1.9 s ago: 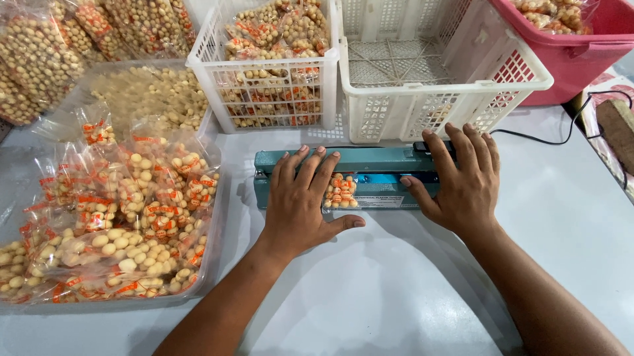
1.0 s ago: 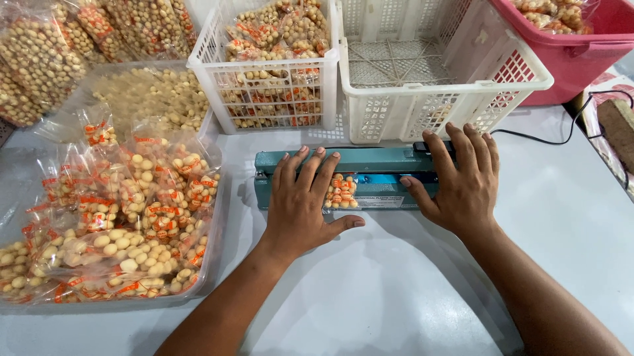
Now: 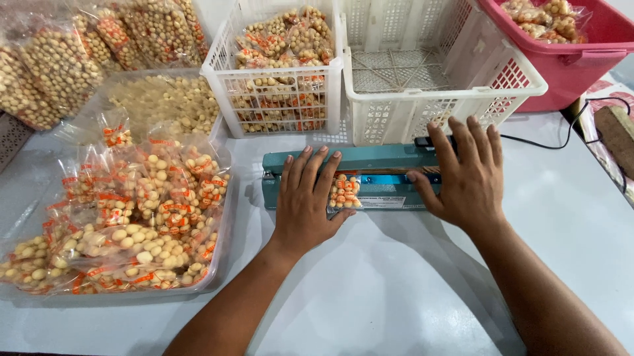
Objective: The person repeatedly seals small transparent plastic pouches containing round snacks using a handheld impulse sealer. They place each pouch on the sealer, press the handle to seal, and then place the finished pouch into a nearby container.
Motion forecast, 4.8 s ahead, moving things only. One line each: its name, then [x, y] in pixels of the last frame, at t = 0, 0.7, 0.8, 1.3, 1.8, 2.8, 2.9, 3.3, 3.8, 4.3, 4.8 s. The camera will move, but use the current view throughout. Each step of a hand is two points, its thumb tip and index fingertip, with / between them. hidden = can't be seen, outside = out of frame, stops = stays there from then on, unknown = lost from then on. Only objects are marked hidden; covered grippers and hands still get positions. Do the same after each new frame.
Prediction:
teal impulse sealer arm with black grip: [376, 157] [381, 135] stops
small clear snack pouch with orange print: [345, 191] [345, 191] [345, 191] [343, 188] [338, 182] [360, 210] [359, 211] [357, 217] [356, 219] [359, 207] [538, 64]
left hand: [356, 212]/[340, 155] [358, 213]/[324, 151] [357, 225]/[330, 180] [337, 201]/[327, 201] [327, 195]/[334, 213] [358, 215]/[352, 201] [353, 210]/[350, 202] [349, 210]/[348, 210] [347, 207]/[347, 208] [365, 226]/[351, 207] [352, 220]/[346, 205]
right hand: [407, 173]/[430, 124] [408, 149]/[431, 119] [381, 188]/[391, 178] [347, 181]/[342, 203] [338, 182]/[343, 201] [369, 221]/[370, 218] [367, 220]/[366, 216] [371, 215]/[369, 211] [373, 211]/[373, 210] [363, 221]/[367, 211] [556, 76]/[575, 87]

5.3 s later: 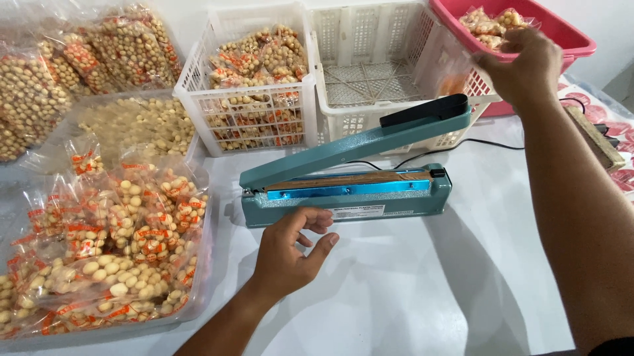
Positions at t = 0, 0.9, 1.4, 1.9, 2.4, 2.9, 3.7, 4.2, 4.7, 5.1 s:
small clear snack pouch with orange print: [190, 211] [184, 202] [180, 197] [352, 209] [343, 221] [336, 240] [348, 232] [342, 231] [337, 213] [332, 214]
left hand: [336, 238]/[329, 218] [176, 215]/[194, 201] [158, 212]/[170, 207] [345, 212]/[339, 219] [335, 223]/[334, 211] [332, 221]/[331, 217] [351, 252]/[344, 222] [354, 250]/[346, 219] [350, 237]/[338, 204] [347, 236]/[335, 209]
right hand: [473, 55]/[507, 39] [314, 275]/[309, 262] [320, 271]/[315, 257] [339, 227]/[344, 204] [332, 244]/[335, 221] [356, 217]/[349, 207] [374, 214]/[374, 215] [362, 231]/[365, 213] [352, 241]/[350, 199] [349, 239]/[347, 211]

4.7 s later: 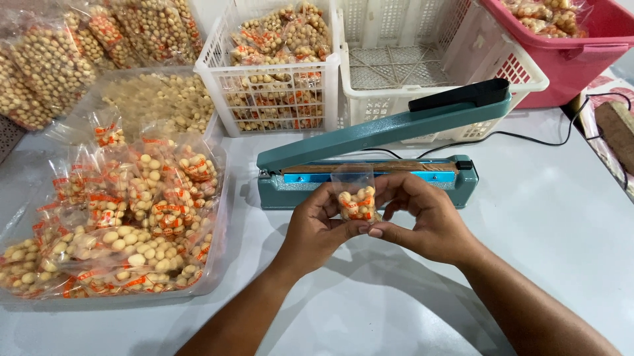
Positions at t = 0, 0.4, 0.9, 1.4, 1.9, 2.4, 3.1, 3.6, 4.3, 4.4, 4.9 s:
small clear snack pouch with orange print: [357, 201] [352, 202] [356, 203] [355, 204] [361, 200] [358, 205] [358, 212] [359, 212] [360, 213] [361, 213] [358, 218]
left hand: [369, 227]/[358, 192] [367, 225]/[355, 197] [370, 232]/[359, 189] [361, 219]/[357, 193] [362, 229]/[355, 194] [359, 215]/[355, 196] [366, 212]/[362, 203] [350, 199]/[351, 195] [344, 194]/[348, 194] [346, 195]/[348, 195] [338, 198]/[342, 206]
right hand: [371, 231]/[372, 188] [367, 229]/[367, 200] [362, 230]/[364, 214] [359, 229]/[364, 205] [367, 225]/[370, 194] [365, 229]/[369, 197] [373, 215]/[374, 201] [380, 206]/[381, 201] [384, 203]/[379, 199] [383, 204]/[382, 200] [382, 198]/[380, 207]

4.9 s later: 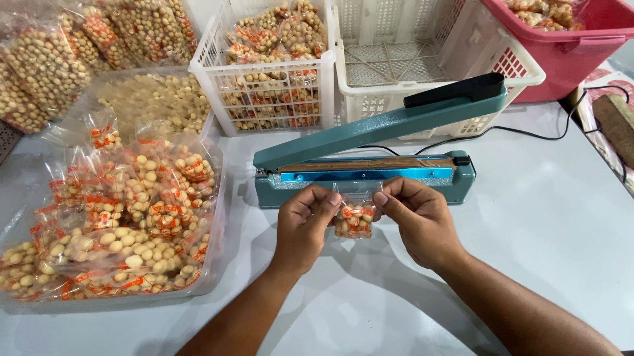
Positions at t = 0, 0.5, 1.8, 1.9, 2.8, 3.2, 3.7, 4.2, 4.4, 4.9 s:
small clear snack pouch with orange print: [355, 216] [355, 213] [367, 243] [367, 241] [361, 231] [354, 218] [354, 223] [359, 219] [355, 218] [363, 206]
left hand: [334, 196]/[339, 204] [341, 195]/[341, 202] [336, 209]/[338, 220] [338, 209]/[342, 218] [355, 213]/[354, 213] [335, 188]/[343, 197] [327, 185]/[340, 205] [331, 181]/[344, 200] [327, 180]/[340, 198] [357, 194]/[353, 195]
right hand: [378, 195]/[376, 204] [379, 193]/[377, 202] [382, 208]/[379, 217] [381, 206]/[378, 214] [372, 217]/[370, 216] [368, 186]/[366, 205] [372, 186]/[365, 209] [387, 182]/[374, 204] [380, 181]/[373, 204] [385, 173]/[376, 195]

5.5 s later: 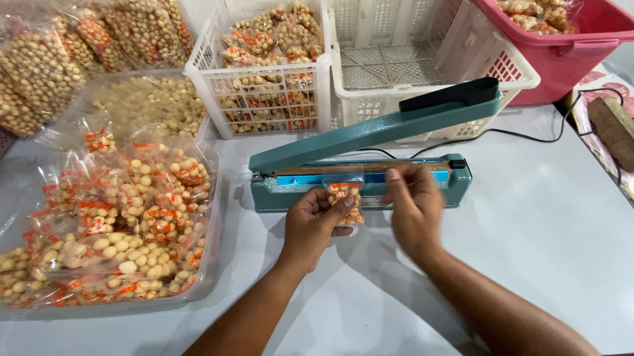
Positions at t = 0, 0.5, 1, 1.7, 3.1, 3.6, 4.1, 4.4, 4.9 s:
teal impulse sealer arm with black grip: [374, 132] [372, 132] [372, 143] [369, 152] [367, 158] stops
left hand: [354, 195]/[343, 196] [346, 186]/[345, 191] [345, 181]/[344, 188] [344, 179]/[341, 187] [354, 206]/[333, 154] [357, 216]/[333, 153] stops
right hand: [396, 174]/[390, 177] [419, 121]/[441, 76] [416, 148]/[430, 106] [416, 164]/[430, 122] [405, 176]/[428, 132] [397, 186]/[426, 131] [392, 188]/[424, 133] stops

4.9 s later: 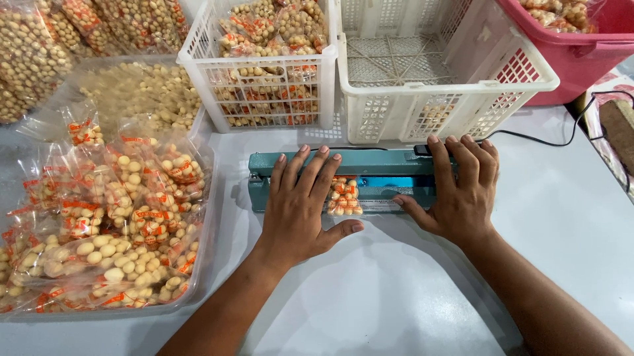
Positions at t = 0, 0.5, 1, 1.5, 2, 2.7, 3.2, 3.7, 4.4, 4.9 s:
teal impulse sealer arm with black grip: [371, 162] [372, 162] [373, 155] [382, 137] stops
small clear snack pouch with orange print: [344, 196] [344, 196] [344, 196] [344, 196] [339, 196] [341, 194] [353, 211] [355, 221] stops
left hand: [363, 226]/[338, 158] [368, 232]/[338, 158] [361, 222]/[334, 154] [357, 216]/[324, 150] [343, 233]/[332, 196] [345, 227]/[321, 224] [336, 214]/[337, 206] [349, 224]/[345, 215] [362, 236]/[351, 220] [359, 235]/[347, 213]
right hand: [396, 198]/[432, 140] [401, 192]/[435, 139] [405, 183]/[442, 126] [407, 180]/[446, 113] [349, 198]/[345, 214] [340, 196]/[342, 216] [357, 234]/[356, 223] [370, 221]/[370, 213] [365, 220]/[368, 214] [367, 220]/[368, 219]

